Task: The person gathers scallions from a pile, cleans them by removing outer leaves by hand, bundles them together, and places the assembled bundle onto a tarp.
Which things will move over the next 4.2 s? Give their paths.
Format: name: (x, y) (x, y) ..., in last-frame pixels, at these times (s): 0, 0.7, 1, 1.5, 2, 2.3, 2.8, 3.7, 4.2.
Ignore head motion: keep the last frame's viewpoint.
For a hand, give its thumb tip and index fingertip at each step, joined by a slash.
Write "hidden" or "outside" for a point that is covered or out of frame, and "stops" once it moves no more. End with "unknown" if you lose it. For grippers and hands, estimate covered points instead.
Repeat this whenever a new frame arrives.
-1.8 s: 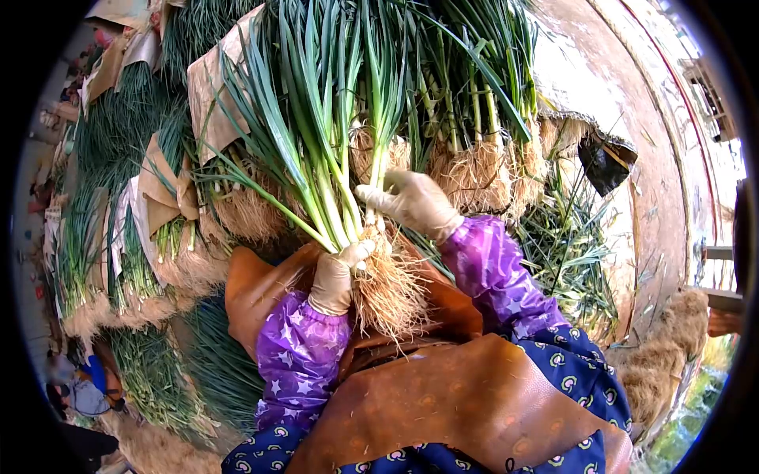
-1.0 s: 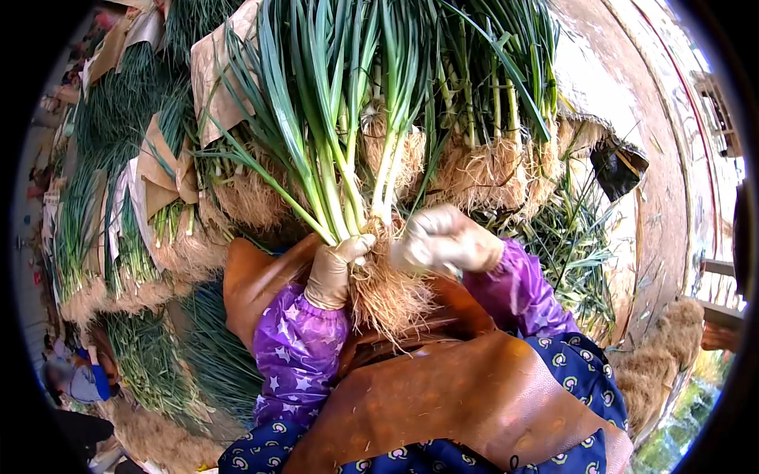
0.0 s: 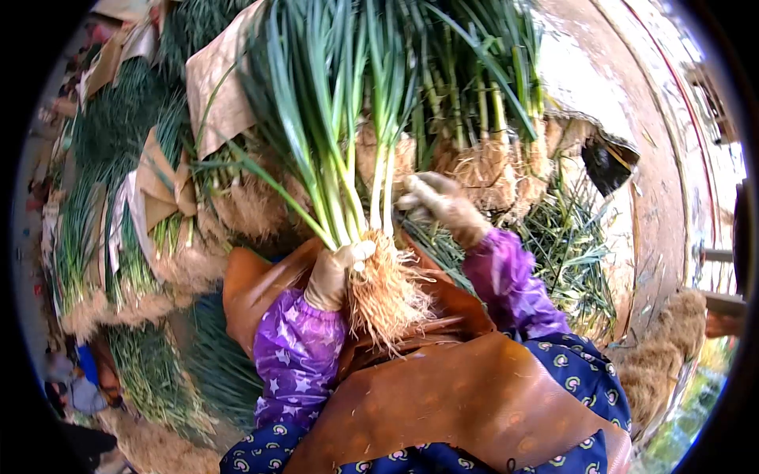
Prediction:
bunch of scallions: (336, 190) (302, 168) (324, 166) (301, 162) (280, 166) (294, 164) (324, 177) (320, 179) (313, 180)
left hand: (368, 249)/(375, 232) (342, 230)/(344, 211) (348, 227)/(370, 198) (330, 227)/(342, 207) (318, 237)/(330, 213) (329, 238)/(343, 213) (361, 249)/(375, 227) (356, 240)/(369, 227) (333, 244)/(373, 225)
right hand: (409, 186)/(403, 195) (348, 178)/(352, 174) (404, 122)/(426, 106) (451, 254)/(446, 258) (437, 160)/(443, 160) (460, 129)/(468, 132) (367, 169)/(379, 160) (359, 169)/(371, 179) (376, 164)/(368, 142)

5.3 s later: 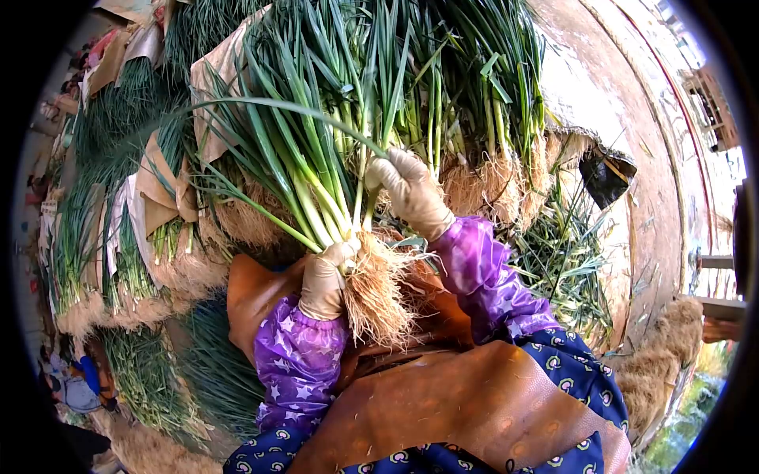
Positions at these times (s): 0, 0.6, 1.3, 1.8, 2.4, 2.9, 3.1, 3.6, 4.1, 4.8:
bunch of scallions: (318, 196) (325, 196) (330, 210) (320, 195) (319, 201) (322, 209) (315, 209) (324, 204) (300, 214) (311, 211)
long scallion leaf: (296, 109) (333, 256) hidden hidden hidden hidden hidden hidden hidden hidden
left hand: (351, 246)/(357, 230) (366, 245)/(365, 230) (354, 267)/(371, 253) (338, 244)/(363, 225) (346, 256)/(363, 243) (363, 259)/(384, 250) (344, 254)/(371, 237) (343, 260)/(377, 247) (304, 261)/(335, 250) (318, 261)/(351, 252)
right hand: (374, 161)/(374, 169) (429, 291)/(448, 315) (365, 204)/(356, 195) (425, 253)/(432, 252) (372, 208)/(364, 220) (376, 154)/(380, 169) (372, 184)/(379, 197) (375, 158)/(374, 171) (421, 240)/(418, 199) (406, 147)/(415, 106)

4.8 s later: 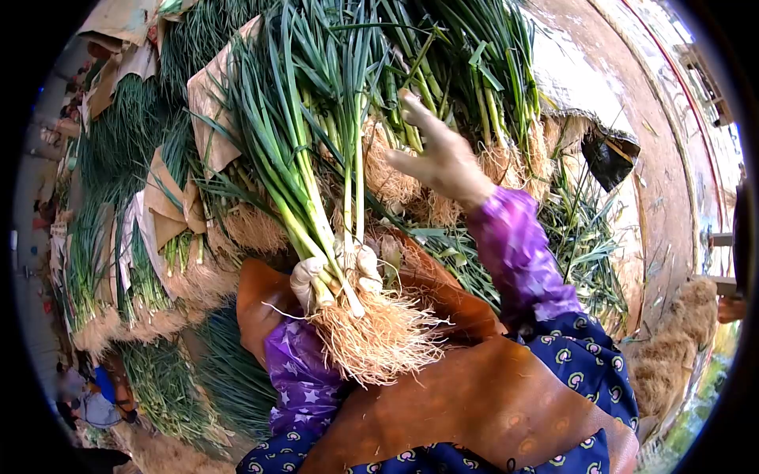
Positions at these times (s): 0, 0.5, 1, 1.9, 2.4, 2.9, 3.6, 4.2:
bunch of scallions: (306, 213) (311, 205) (310, 205) (315, 206) (309, 190) (310, 193) (327, 199) (300, 212)
left hand: (316, 262)/(348, 250) (336, 257)/(358, 242) (331, 252)/(366, 241) (325, 263)/(355, 246) (337, 247)/(357, 234) (331, 250)/(364, 228) (353, 263)/(377, 233) (330, 263)/(351, 227)
right hand: (397, 143)/(402, 102) (533, 12)/(533, 11) (326, 153)/(309, 138) (489, 229)/(490, 216) (378, 173)/(385, 178) (400, 125)/(418, 126) (365, 152)/(357, 158) (447, 125)/(442, 131)

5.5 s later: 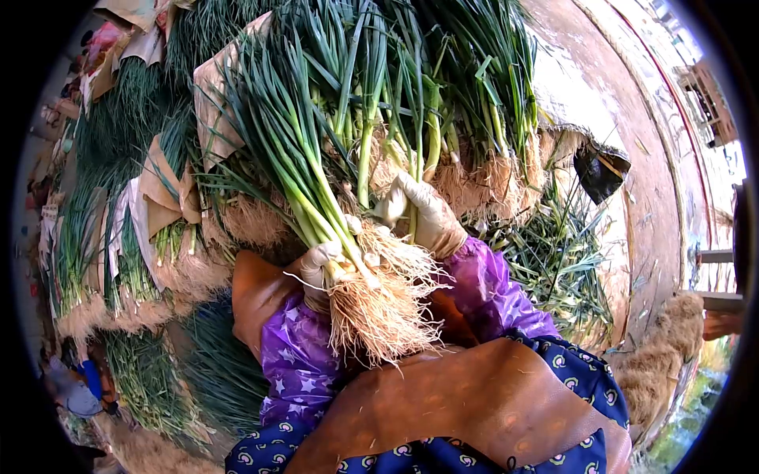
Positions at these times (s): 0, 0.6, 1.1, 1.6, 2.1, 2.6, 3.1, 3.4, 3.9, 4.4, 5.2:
bunch of scallions: (314, 207) (316, 209) (319, 211) (337, 208) (341, 205) (326, 198) (318, 202) (333, 202) (329, 205) (322, 203) (327, 199)
long scallion leaf: hidden hidden hidden hidden (418, 104) (405, 126) (477, 247) hidden hidden hidden hidden
left hand: (336, 252)/(355, 218) (334, 260)/(353, 223) (328, 273)/(358, 231) (353, 276)/(382, 244) (375, 260)/(396, 248) (346, 243)/(367, 243) (330, 242)/(355, 232) (349, 256)/(375, 250) (338, 253)/(374, 240) (334, 249)/(350, 244) (349, 248)/(374, 235)
right hand: (406, 174)/(392, 194) (427, 247)/(415, 203) (380, 220)/(370, 221) (339, 178)/(335, 179) (424, 133)/(407, 151) (416, 187)/(406, 200) (505, 285)/(514, 277) (387, 254)/(390, 250) (345, 181)/(327, 176) (378, 236)/(382, 256) (432, 193)/(440, 195)

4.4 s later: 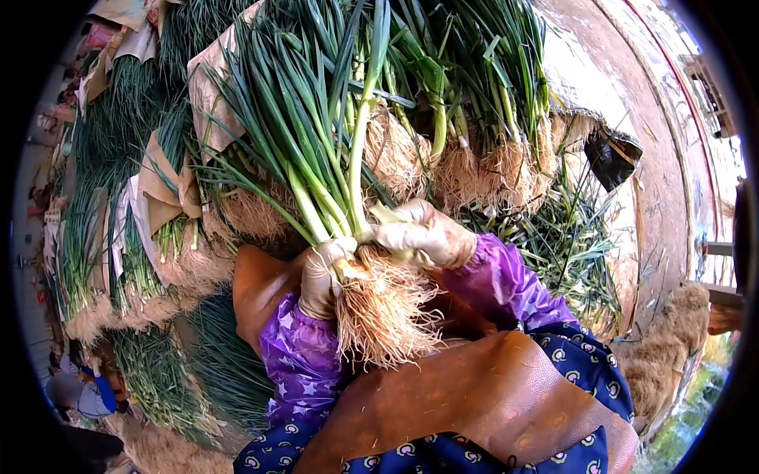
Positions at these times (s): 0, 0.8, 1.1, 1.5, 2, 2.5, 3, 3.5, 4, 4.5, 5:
bunch of scallions: (323, 196) (327, 192) (290, 176) (339, 193) (329, 192) (328, 206) (336, 205) (327, 204) (329, 204) (321, 183) (303, 183)
thick curved scallion: (440, 115) (440, 115) (446, 104) (430, 151) (435, 147) (415, 140) (376, 131) (406, 122) (455, 105) (685, 233) (593, 257)
left hand: (336, 244)/(354, 237) (352, 244)/(379, 229) (328, 253)/(361, 230) (371, 258)/(405, 228) (352, 245)/(384, 223) (347, 266)/(386, 239) (356, 266)/(391, 245) (348, 257)/(383, 230) (351, 264)/(383, 238) (335, 262)/(367, 224) (328, 243)/(358, 219)
right hand: (383, 232)/(388, 254) (440, 181)/(449, 183) (439, 115)/(441, 122) (427, 132)/(419, 137) (412, 236)/(416, 242) (404, 164)/(392, 158) (387, 169)/(372, 186) (415, 259)/(424, 245) (421, 186)/(412, 172) (652, 219)/(648, 211) (449, 122)/(473, 90)

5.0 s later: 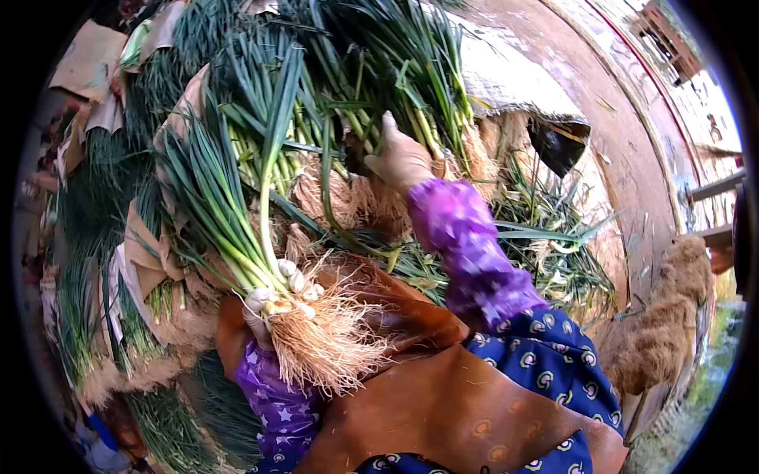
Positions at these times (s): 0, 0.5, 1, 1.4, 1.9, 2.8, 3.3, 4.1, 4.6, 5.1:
bunch of scallions: (240, 243) (262, 235) (250, 247) (255, 257) (242, 255) (266, 251) (264, 252) (257, 252) (266, 251) (258, 245)
left hand: (267, 288)/(291, 264) (291, 274)/(311, 260) (276, 288)/(295, 275) (274, 300)/(295, 290) (282, 295)/(302, 269) (285, 290)/(301, 277) (287, 287)/(309, 257) (275, 289)/(301, 262) (278, 288)/(299, 255) (270, 299)/(297, 251)
right hand: (370, 157)/(387, 121) (306, 204)/(318, 187) (446, 266)/(449, 253) (308, 207)/(315, 220) (318, 254)/(319, 271) (318, 239)/(323, 239) (395, 246)/(400, 233) (314, 244)/(311, 247) (317, 228)/(314, 219) (281, 210)/(301, 213)

